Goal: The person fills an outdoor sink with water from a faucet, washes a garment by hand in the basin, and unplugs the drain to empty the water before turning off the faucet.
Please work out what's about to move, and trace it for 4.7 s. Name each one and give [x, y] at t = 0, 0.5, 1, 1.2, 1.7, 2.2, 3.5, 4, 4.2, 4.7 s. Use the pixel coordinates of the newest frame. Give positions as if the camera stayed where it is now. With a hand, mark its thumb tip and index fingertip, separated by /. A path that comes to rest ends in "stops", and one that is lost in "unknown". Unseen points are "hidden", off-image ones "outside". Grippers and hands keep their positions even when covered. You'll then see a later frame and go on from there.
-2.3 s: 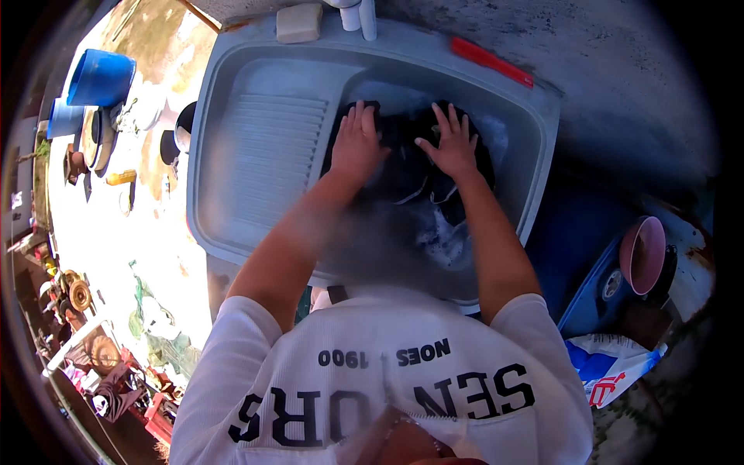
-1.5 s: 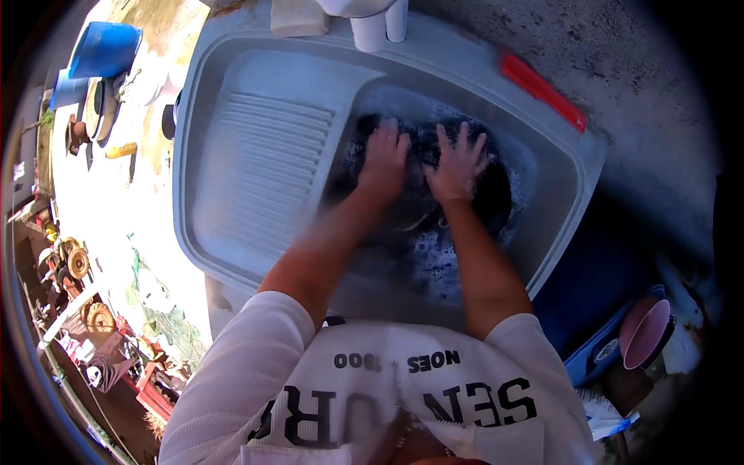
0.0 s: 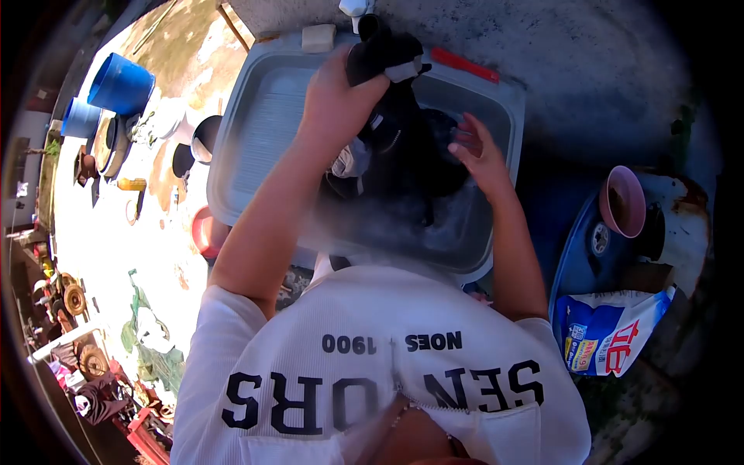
black garment: [395, 128] [373, 77] [329, 95] [360, 142] [400, 146] [403, 158] [409, 151] [409, 148] [400, 151] [403, 157]
right hand: [449, 145]/[466, 113] [381, 152]/[395, 120] [469, 149]/[474, 130] [462, 158]/[467, 149] [425, 153]/[431, 142] [429, 161]/[436, 155] [521, 122]/[519, 109] [550, 117]/[554, 131] [487, 154]/[495, 150] [410, 204]/[407, 187]

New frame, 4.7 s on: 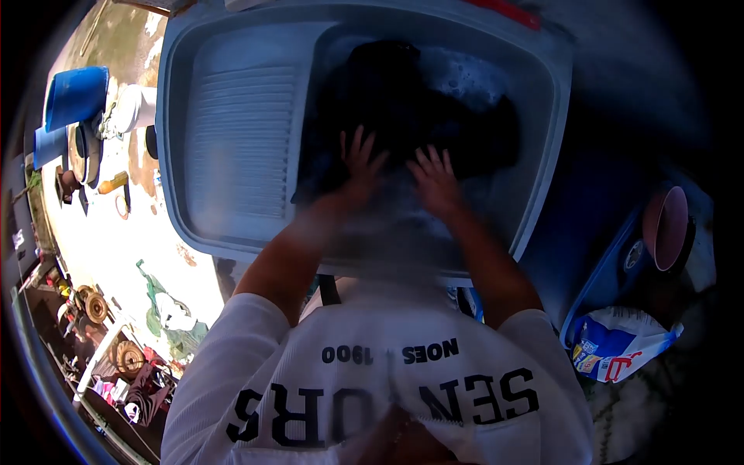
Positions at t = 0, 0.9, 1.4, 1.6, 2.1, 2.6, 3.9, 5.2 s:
black garment: [401, 122] [401, 137] [428, 305] outside [420, 187] [399, 119] [390, 159] hidden
left hand: [389, 173]/[392, 151] [354, 173]/[355, 162] [141, 208]/[162, 152] unknown
right hand: [415, 183]/[409, 162] [447, 195]/[447, 181] [674, 303]/[691, 286] unknown

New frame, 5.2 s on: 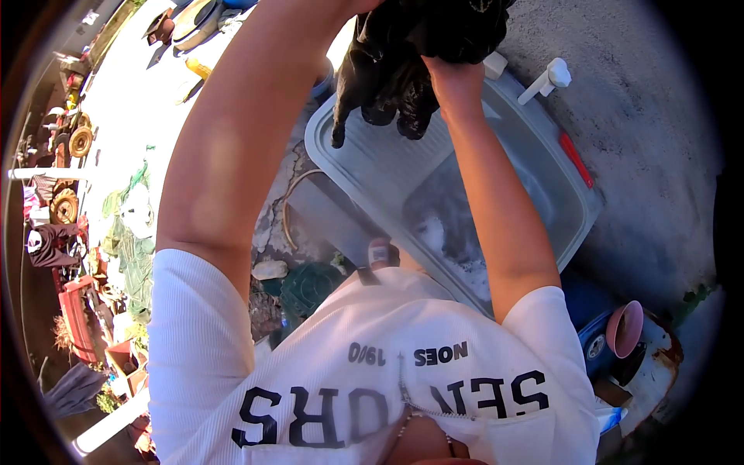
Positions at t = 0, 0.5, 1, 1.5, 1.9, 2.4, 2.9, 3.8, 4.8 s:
black garment: hidden [385, 67] [396, 119] [393, 113] [393, 116] stops

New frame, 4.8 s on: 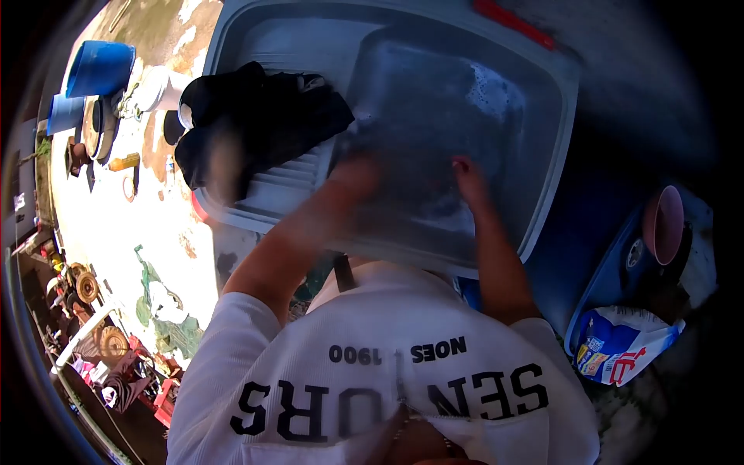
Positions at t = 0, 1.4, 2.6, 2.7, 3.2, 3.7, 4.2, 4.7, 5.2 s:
left hand: [373, 174]/[373, 171] [357, 159]/[358, 153] stops
right hand: [453, 162]/[452, 160] [393, 111]/[399, 100] [472, 145]/[471, 152] [482, 114]/[486, 118] [405, 176]/[404, 173] [439, 137]/[442, 127] [439, 143]/[441, 130] [461, 183]/[474, 157] [457, 189]/[471, 164]

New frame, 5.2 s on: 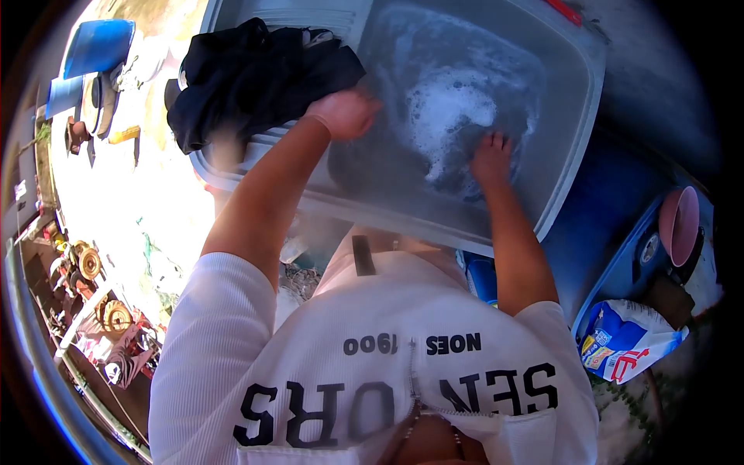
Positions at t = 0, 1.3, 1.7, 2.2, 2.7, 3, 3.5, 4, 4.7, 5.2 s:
left hand: [366, 117]/[366, 112] [368, 115]/[371, 107] [367, 118]/[369, 111] [370, 116]/[369, 111] [370, 116]/[370, 111] [369, 116]/[369, 111] [369, 116]/[370, 110] [369, 116]/[369, 110] [370, 115]/[370, 110] [388, 129]/[396, 117]
right hand: [471, 159]/[487, 134] [495, 126]/[502, 130] [408, 86]/[412, 73] [488, 123]/[495, 122] [396, 139]/[394, 120] [478, 141]/[482, 140] [398, 122]/[398, 105] [491, 80]/[498, 77] [460, 135]/[462, 126] [450, 111]/[453, 97]

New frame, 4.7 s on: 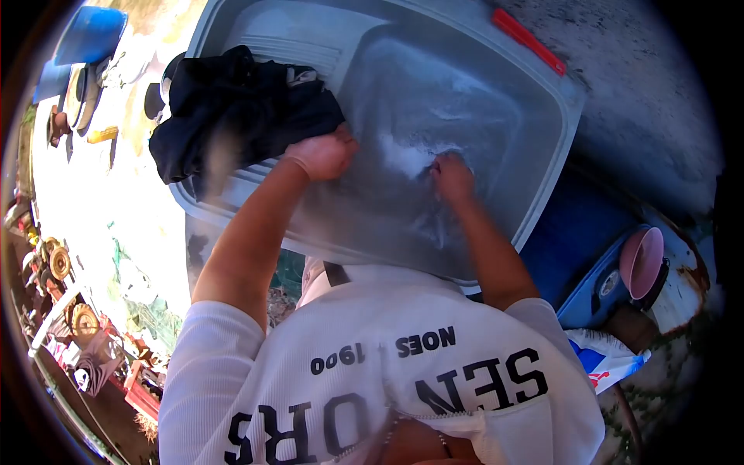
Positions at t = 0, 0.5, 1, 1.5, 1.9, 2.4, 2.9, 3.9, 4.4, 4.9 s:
left hand: [346, 158]/[346, 152] [362, 169]/[370, 156] [360, 179]/[371, 164] [359, 167]/[364, 143] [351, 173]/[361, 162] [351, 177]/[360, 168] [342, 208]/[353, 192] [329, 172]/[327, 171] stops
right hand: [430, 177]/[433, 167] [422, 152]/[427, 139] [424, 149]/[431, 135] [435, 124]/[446, 110] [406, 193]/[399, 178] [409, 208]/[409, 195] [419, 217]/[415, 198] [426, 152]/[429, 144] [427, 149]/[430, 141] [435, 195]/[439, 180]

